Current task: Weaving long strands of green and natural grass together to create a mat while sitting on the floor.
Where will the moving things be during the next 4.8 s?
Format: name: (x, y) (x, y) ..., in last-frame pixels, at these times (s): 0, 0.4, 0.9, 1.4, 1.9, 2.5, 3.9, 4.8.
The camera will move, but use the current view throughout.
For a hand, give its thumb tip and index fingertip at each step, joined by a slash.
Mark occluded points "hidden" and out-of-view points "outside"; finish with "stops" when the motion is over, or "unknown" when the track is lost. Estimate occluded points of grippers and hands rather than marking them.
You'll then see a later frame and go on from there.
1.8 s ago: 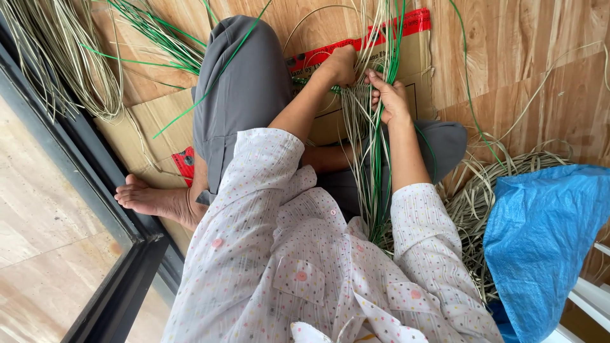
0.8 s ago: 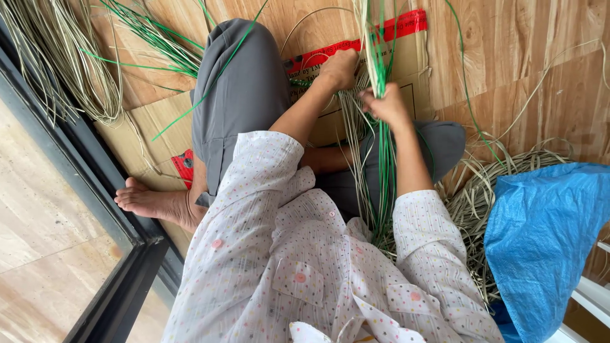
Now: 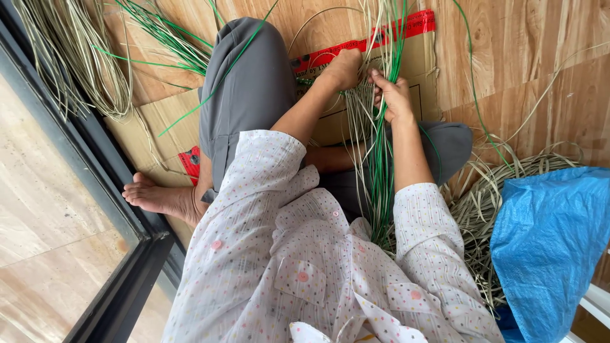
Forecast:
right hand: (370, 71)/(370, 73) (374, 71)/(371, 76) (359, 98)/(364, 103) (356, 91)/(358, 89) (381, 62)/(373, 63) (364, 81)/(365, 84) (351, 93)/(365, 102) (354, 87)/(359, 92)

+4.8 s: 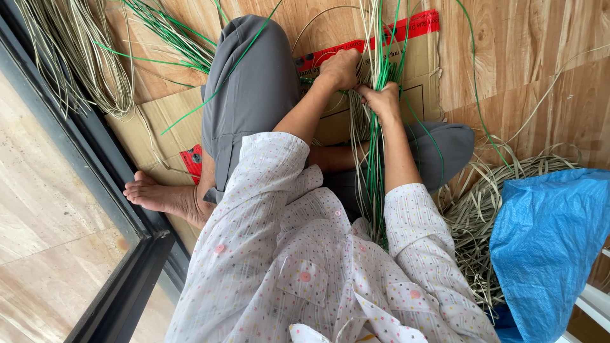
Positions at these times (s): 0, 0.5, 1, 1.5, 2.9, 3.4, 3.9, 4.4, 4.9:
right hand: (356, 86)/(362, 91) (380, 58)/(378, 59) (367, 67)/(367, 70) (365, 80)/(364, 81) (350, 87)/(355, 84) (351, 94)/(359, 100) (356, 72)/(358, 68) (362, 85)/(357, 93) (353, 92)/(363, 103)

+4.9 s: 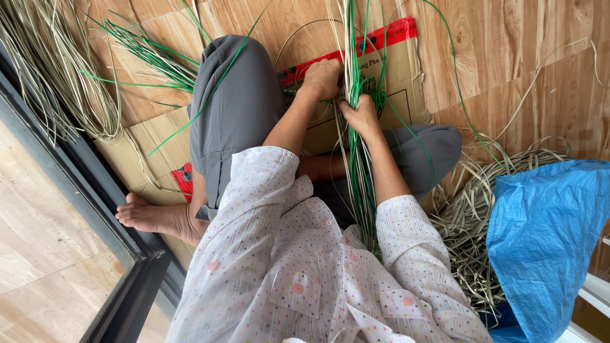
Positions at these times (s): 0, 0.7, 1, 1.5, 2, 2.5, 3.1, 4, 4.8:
green and natural grass weaving: (355, 99) (355, 100) (353, 100) (354, 100) (354, 96) (357, 97) (356, 92) (359, 92) (367, 97)
left hand: (336, 89)/(337, 77) (323, 82)/(330, 82) (326, 86)/(333, 88) (325, 87)/(331, 89) (331, 84)/(332, 89) (343, 82)/(335, 75) (339, 84)/(341, 67) (375, 67)/(378, 66) (370, 55)/(372, 36)
right hand: (339, 101)/(350, 111) (345, 79)/(347, 85) (350, 69)/(346, 65) (343, 88)/(343, 99) (341, 79)/(344, 82) (349, 80)/(344, 86) (346, 77)/(347, 88) (374, 91)/(345, 120) (426, 89)/(370, 113)

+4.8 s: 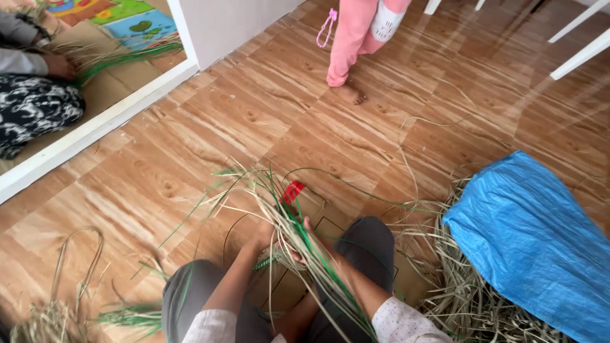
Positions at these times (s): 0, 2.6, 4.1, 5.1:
right hand: (308, 218)/(291, 253) (394, 340)/outside (296, 222)/(300, 223) (274, 250)/(276, 239)

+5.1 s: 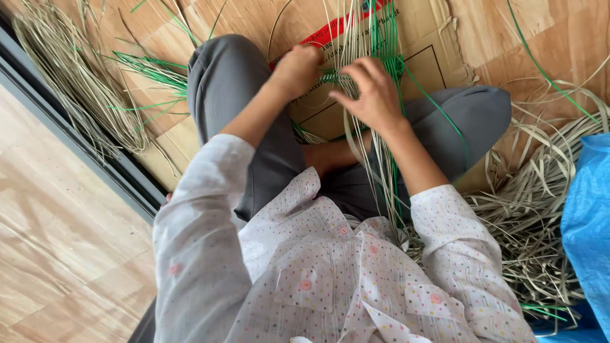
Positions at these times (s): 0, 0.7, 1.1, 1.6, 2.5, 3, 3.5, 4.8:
left hand: (316, 72)/(317, 63) (314, 72)/(313, 74) (217, 50)/(220, 56) (188, 102)/(187, 107) (389, 73)/(370, 57) (368, 77)/(373, 47) (379, 71)/(377, 55) (358, 76)/(357, 67)
right hand: (337, 90)/(347, 73) (326, 87)/(323, 69) (319, 84)/(319, 67) (320, 80)/(325, 73) (400, 91)/(406, 104) (395, 62)/(399, 52) (388, 54)/(407, 67) (379, 70)/(413, 62)

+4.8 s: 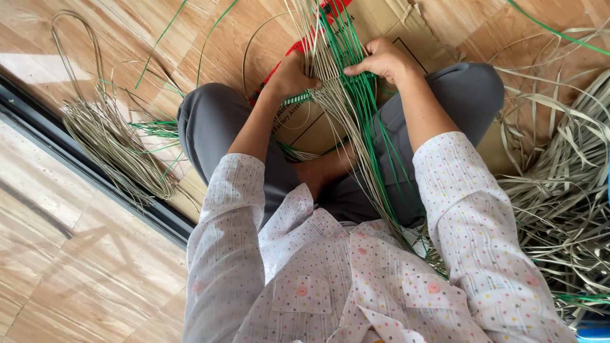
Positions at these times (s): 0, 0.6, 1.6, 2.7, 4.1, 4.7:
left hand: (323, 86)/(319, 78) (342, 74)/(325, 63) (309, 84)/(300, 85) (327, 78)/(318, 74) (308, 87)/(305, 74) (307, 84)/(302, 67)
right hand: (344, 74)/(375, 57) (348, 27)/(354, 40) (338, 72)/(346, 59) (329, 79)/(333, 62) (321, 80)/(326, 73) (319, 97)/(300, 88)

